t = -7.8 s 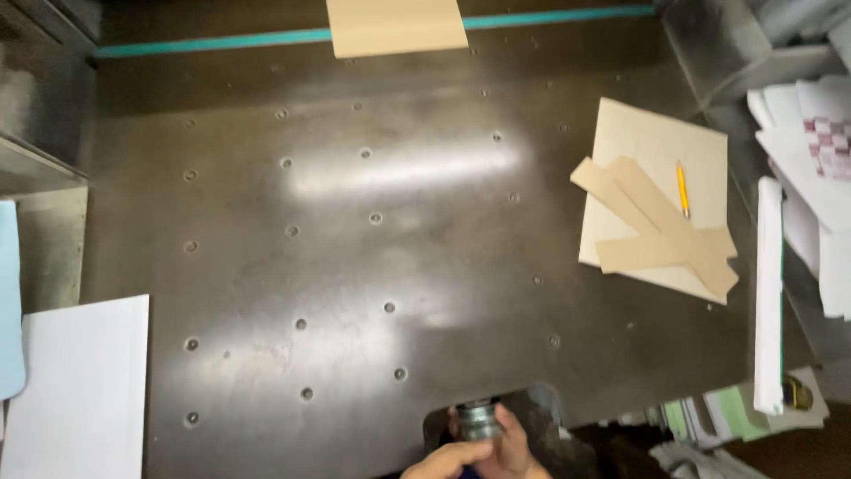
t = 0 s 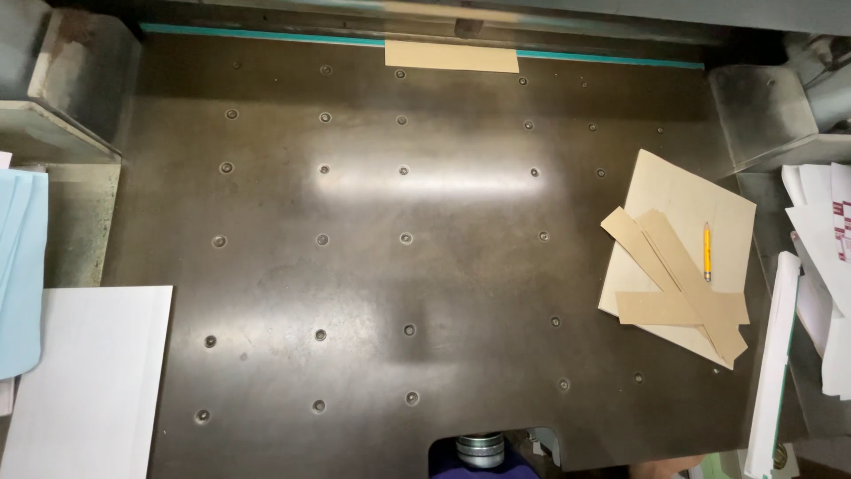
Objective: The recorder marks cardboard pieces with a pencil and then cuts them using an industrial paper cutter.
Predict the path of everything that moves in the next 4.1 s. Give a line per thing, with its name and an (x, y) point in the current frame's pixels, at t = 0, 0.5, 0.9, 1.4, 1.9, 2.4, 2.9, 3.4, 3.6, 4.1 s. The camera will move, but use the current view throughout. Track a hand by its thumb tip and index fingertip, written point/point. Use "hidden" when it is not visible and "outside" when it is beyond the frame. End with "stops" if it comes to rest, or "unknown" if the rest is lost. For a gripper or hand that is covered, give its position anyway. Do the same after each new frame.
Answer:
bundle of brown cardboard strips: (451, 57) (451, 57) (451, 57) (428, 144) (513, 403) (697, 254) (696, 246) stops

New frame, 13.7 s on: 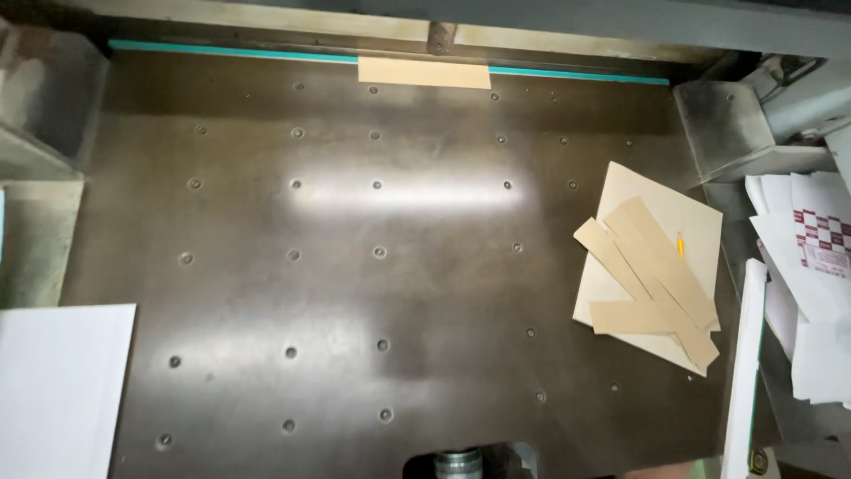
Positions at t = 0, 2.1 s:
right hand: (678, 478)/(664, 435) outside/(625, 451)

